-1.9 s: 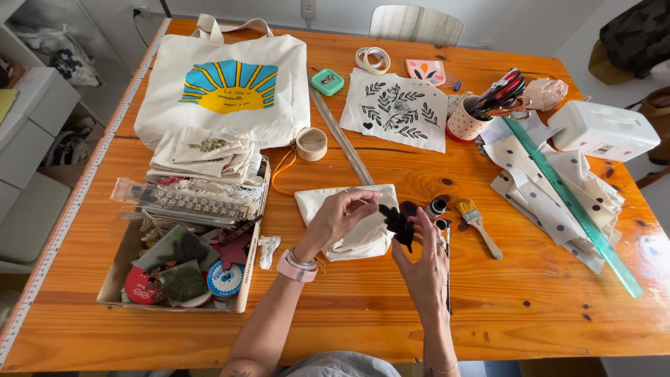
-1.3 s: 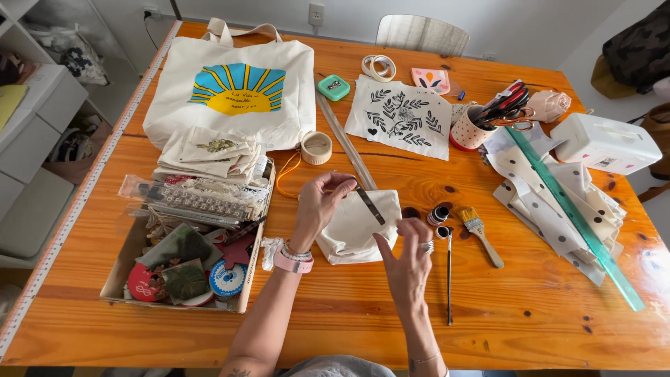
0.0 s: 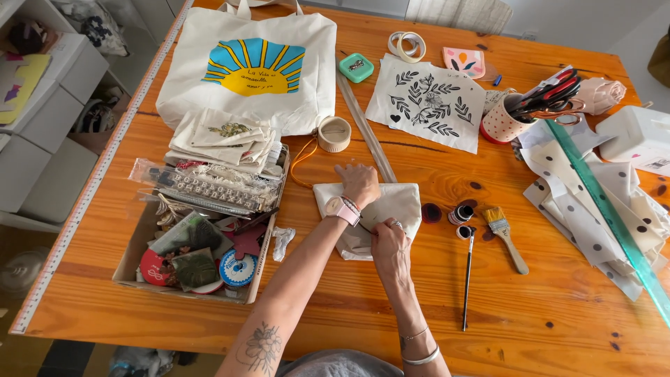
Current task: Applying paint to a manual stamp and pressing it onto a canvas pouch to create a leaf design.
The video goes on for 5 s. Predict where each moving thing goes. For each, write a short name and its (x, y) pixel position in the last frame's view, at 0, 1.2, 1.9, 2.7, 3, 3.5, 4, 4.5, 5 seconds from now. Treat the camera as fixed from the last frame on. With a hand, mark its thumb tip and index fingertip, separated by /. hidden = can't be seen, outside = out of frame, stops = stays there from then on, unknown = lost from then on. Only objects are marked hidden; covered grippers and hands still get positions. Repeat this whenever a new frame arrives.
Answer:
left hand: (371, 194)/(370, 185) (372, 216)/(371, 218) (368, 206)/(369, 216) (359, 222)/(366, 210) (354, 233)/(366, 210) (360, 204)/(366, 198) (361, 196)/(373, 196) (380, 196)/(370, 198) (384, 199)/(373, 214)
right hand: (376, 235)/(374, 233) (377, 236)/(374, 239) (376, 230)/(370, 232) (367, 221)/(366, 224) (370, 222)/(367, 225) (369, 221)/(361, 223) (369, 219)/(365, 221) (371, 223)/(368, 223) (375, 226)/(369, 229)

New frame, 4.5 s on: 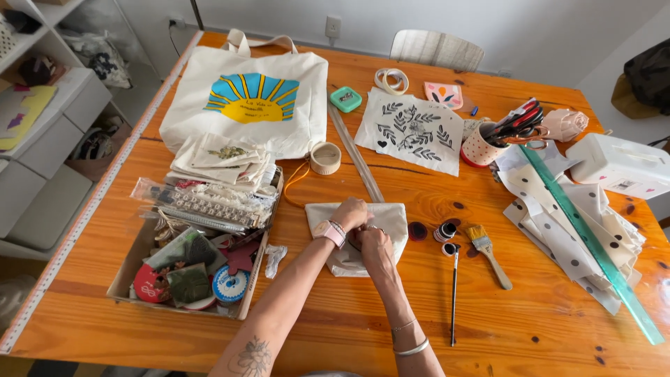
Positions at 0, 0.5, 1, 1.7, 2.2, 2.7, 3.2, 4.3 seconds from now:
left hand: (373, 217)/(363, 219) (377, 220)/(366, 234) (376, 204)/(364, 222) (384, 208)/(362, 219) (383, 211)/(363, 222) (384, 211)/(364, 227) (376, 201)/(367, 217) (400, 217)/(394, 183)
right hand: (364, 242)/(361, 243) (368, 245)/(362, 248) (365, 238)/(363, 245) (363, 246)/(360, 252) (369, 246)/(364, 256) (368, 249)/(362, 253) (366, 254)/(359, 261) (366, 252)/(358, 259)

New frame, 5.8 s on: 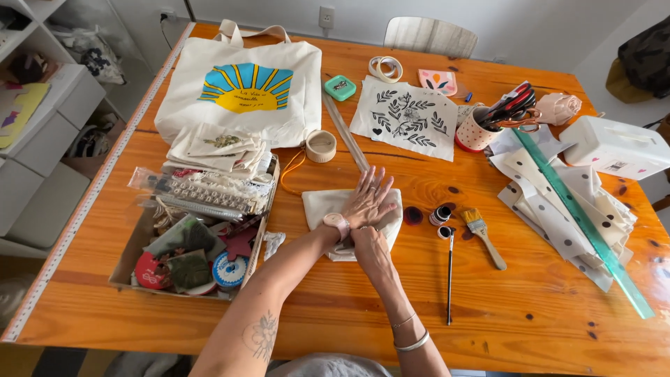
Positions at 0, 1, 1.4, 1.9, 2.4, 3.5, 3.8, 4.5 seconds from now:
black leaf-shaped stamp: hidden hidden hidden hidden (357, 221) (423, 218) (425, 261) (418, 271)
thin black paintbrush: (450, 276) (450, 276) (450, 276) (450, 276) (450, 276) (450, 276) (450, 276) (464, 255)
left hand: (397, 206)/(394, 175) (399, 212)/(398, 181) (400, 210)/(399, 178) (403, 203)/(400, 172) (367, 164)/(361, 145) (326, 202)/(334, 185) (353, 197)/(350, 183) (416, 220)/(428, 201)
right hand: (363, 239)/(357, 247) (369, 253)/(361, 256) (366, 242)/(361, 248) (366, 244)/(362, 251) (357, 225)/(359, 217) (438, 224)/(431, 214) (440, 273)/(433, 261) (451, 269)/(458, 263)

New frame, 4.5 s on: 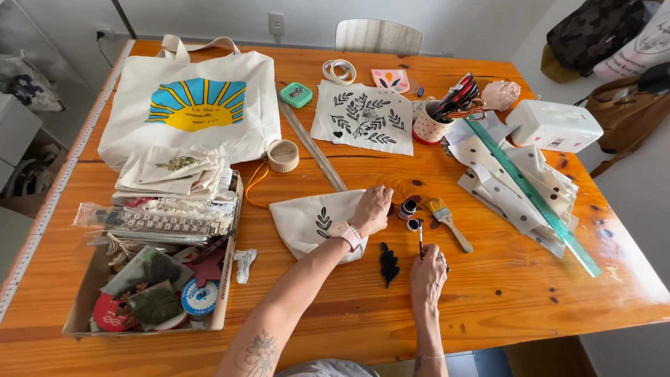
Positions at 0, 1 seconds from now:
thin black paintbrush: (421, 243) (434, 327)
round dark red stamp: (389, 208) (299, 203)
left hand: (381, 214)/(390, 194) (309, 212)/(284, 185)
right hand: (420, 256)/(426, 250) (434, 254)/(429, 250)

